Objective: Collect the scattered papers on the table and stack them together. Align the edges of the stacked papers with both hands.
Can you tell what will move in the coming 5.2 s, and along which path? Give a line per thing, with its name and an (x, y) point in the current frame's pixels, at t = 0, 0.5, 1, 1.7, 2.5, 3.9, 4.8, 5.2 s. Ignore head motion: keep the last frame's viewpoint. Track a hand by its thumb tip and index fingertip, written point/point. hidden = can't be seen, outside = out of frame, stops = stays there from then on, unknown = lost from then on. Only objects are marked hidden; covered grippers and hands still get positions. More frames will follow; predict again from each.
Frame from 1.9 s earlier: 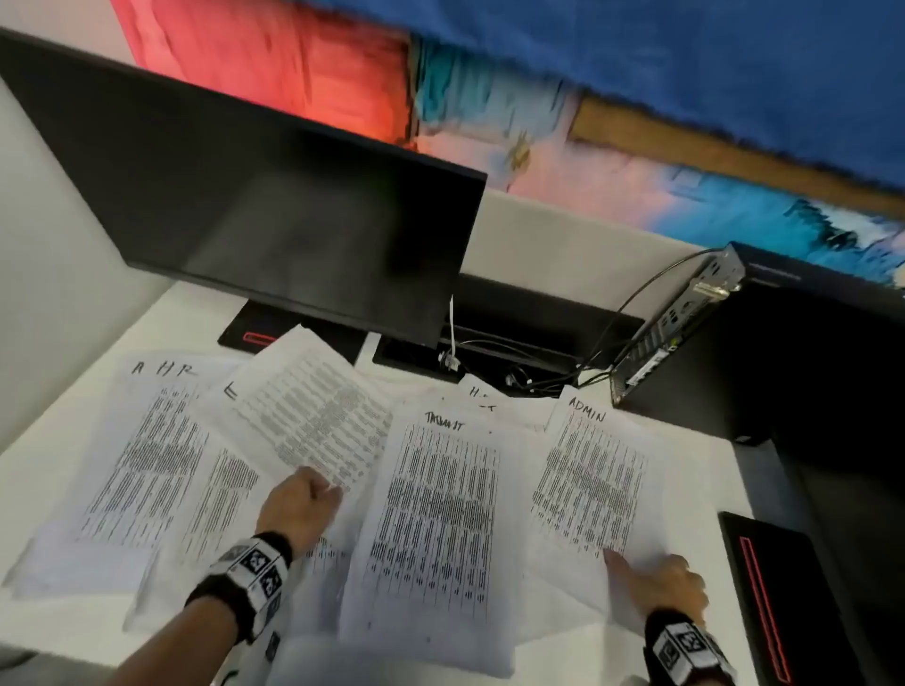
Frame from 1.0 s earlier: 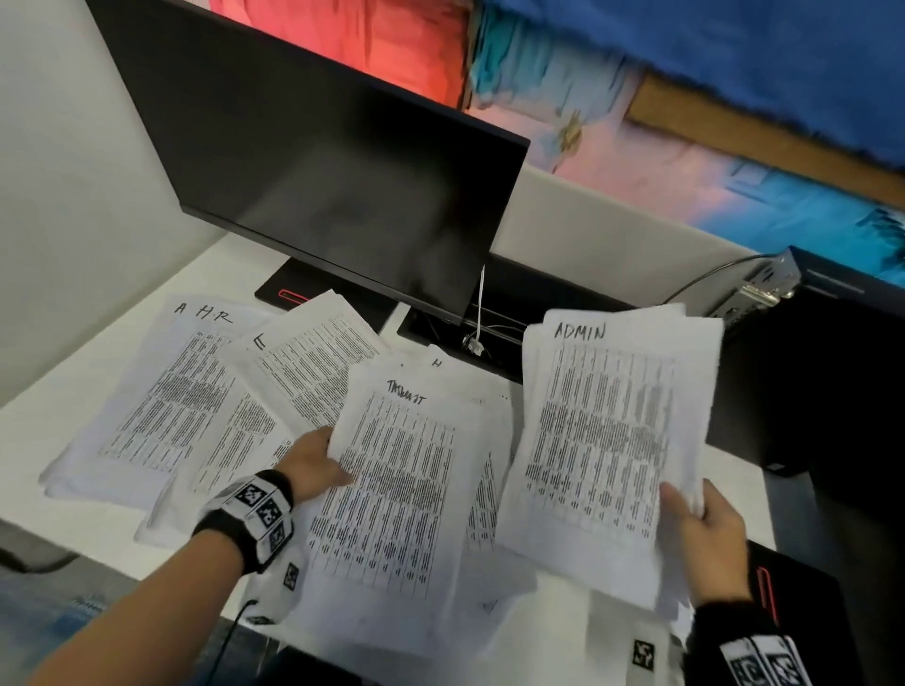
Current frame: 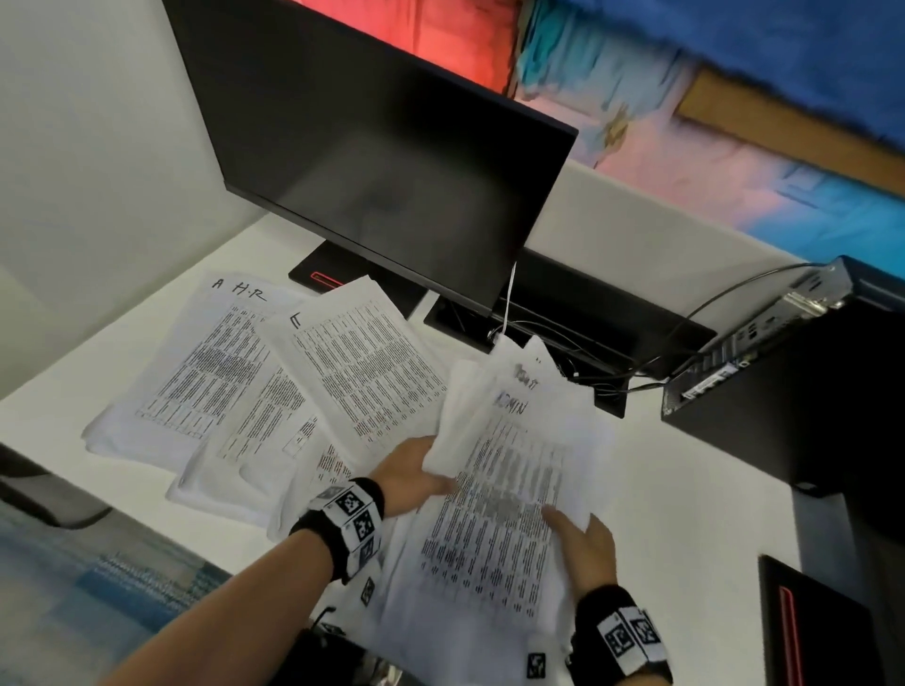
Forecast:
printed papers marked ADMIN: (498, 512) (488, 513) (577, 479) (439, 455) (383, 428) hidden hidden hidden
printed papers marked TASKLIST: (520, 379) (525, 405) hidden hidden hidden hidden hidden hidden
printed papers marked IT: (365, 375) (358, 356) (369, 374) hidden hidden hidden hidden hidden
printed papers marked HR: (254, 431) (254, 431) (254, 431) (274, 392) (264, 387) (398, 437) (348, 294) (331, 236)
printed papers marked A H-R: (195, 375) (195, 375) (195, 375) (195, 375) (191, 344) hidden hidden hidden
left hand: (460, 483)/(461, 451) (358, 412)/(301, 424) (313, 415)/(308, 403) (357, 422)/(321, 396) (210, 350)/(139, 342) (345, 417)/(319, 391) (311, 235)/(285, 189) (215, 153)/(215, 132)
right hand: (544, 513)/(563, 510) (520, 508)/(564, 504) (620, 482)/(627, 499) (478, 438)/(510, 448) (393, 431)/(426, 442) (428, 428)/(463, 435) (396, 320)/(415, 286) (408, 350)/(462, 363)

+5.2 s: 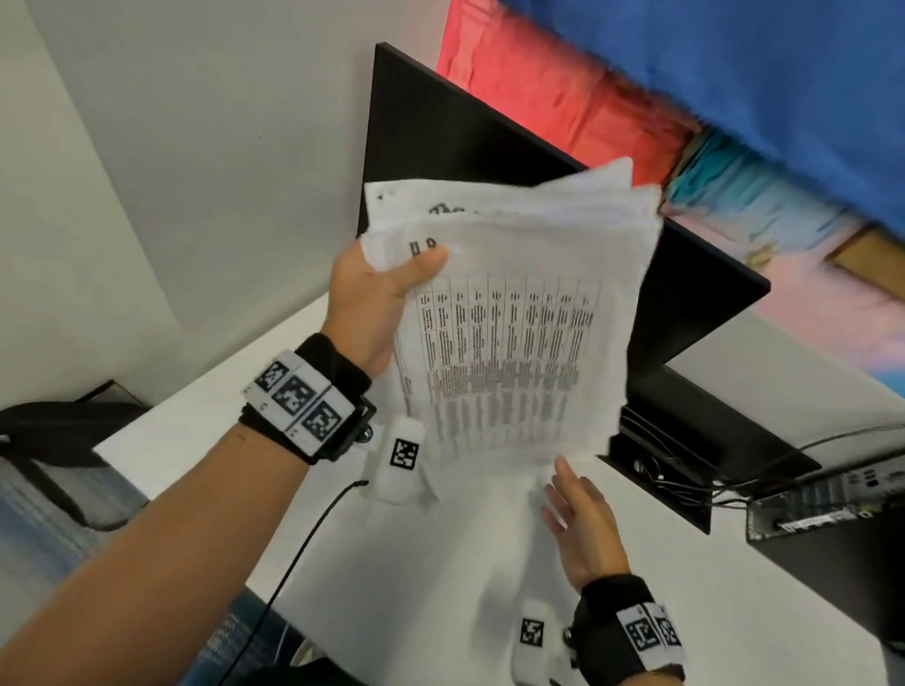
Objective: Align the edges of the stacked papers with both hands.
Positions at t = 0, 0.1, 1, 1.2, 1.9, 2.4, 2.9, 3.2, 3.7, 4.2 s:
printed papers marked HR: (506, 339) (511, 350) (488, 412) (482, 409) (497, 402) (497, 397) (487, 391) (501, 375) (491, 382) (491, 379)
left hand: (438, 260)/(430, 233) (426, 273)/(420, 249) (418, 352)/(410, 341) (409, 312)/(399, 328) (431, 359)/(418, 344) (415, 296)/(407, 315) (429, 350)/(414, 334) (426, 332)/(430, 315) (413, 345)/(395, 320) (420, 333)/(416, 317)
right hand: (560, 464)/(575, 464) (572, 450)/(557, 443) (556, 461)/(567, 448) (563, 455)/(621, 421) (558, 443)/(573, 422) (622, 408)/(626, 402) (544, 463)/(599, 401) (592, 426)/(605, 412) (539, 442)/(557, 438) (577, 419)/(636, 379)

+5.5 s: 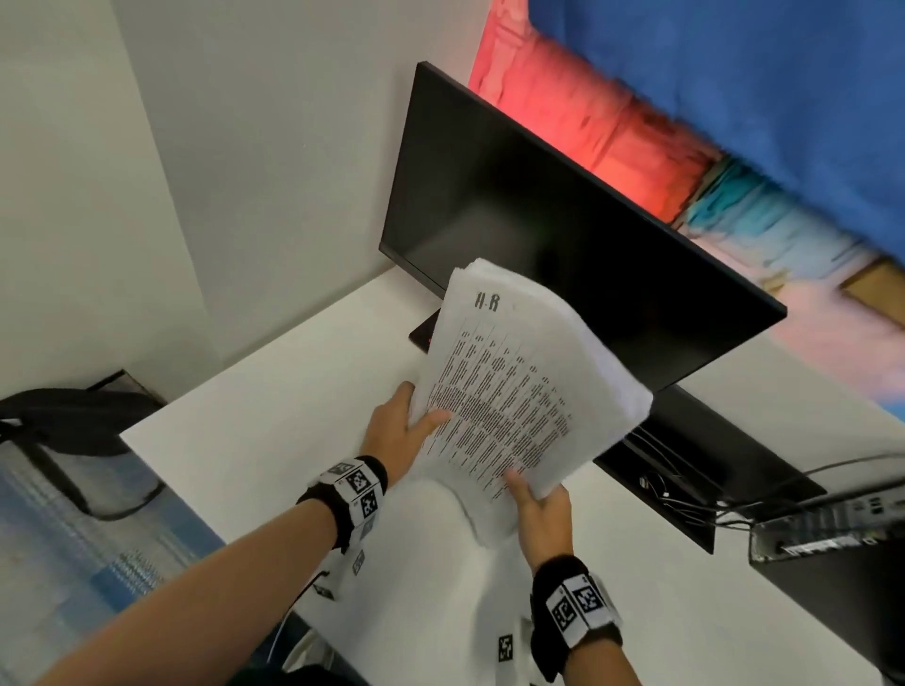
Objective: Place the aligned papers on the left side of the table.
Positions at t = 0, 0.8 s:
printed papers marked HR: (516, 396) (315, 412)
left hand: (445, 408)/(431, 400) (262, 382)/(252, 374)
right hand: (510, 472)/(513, 455) (486, 565)/(485, 563)

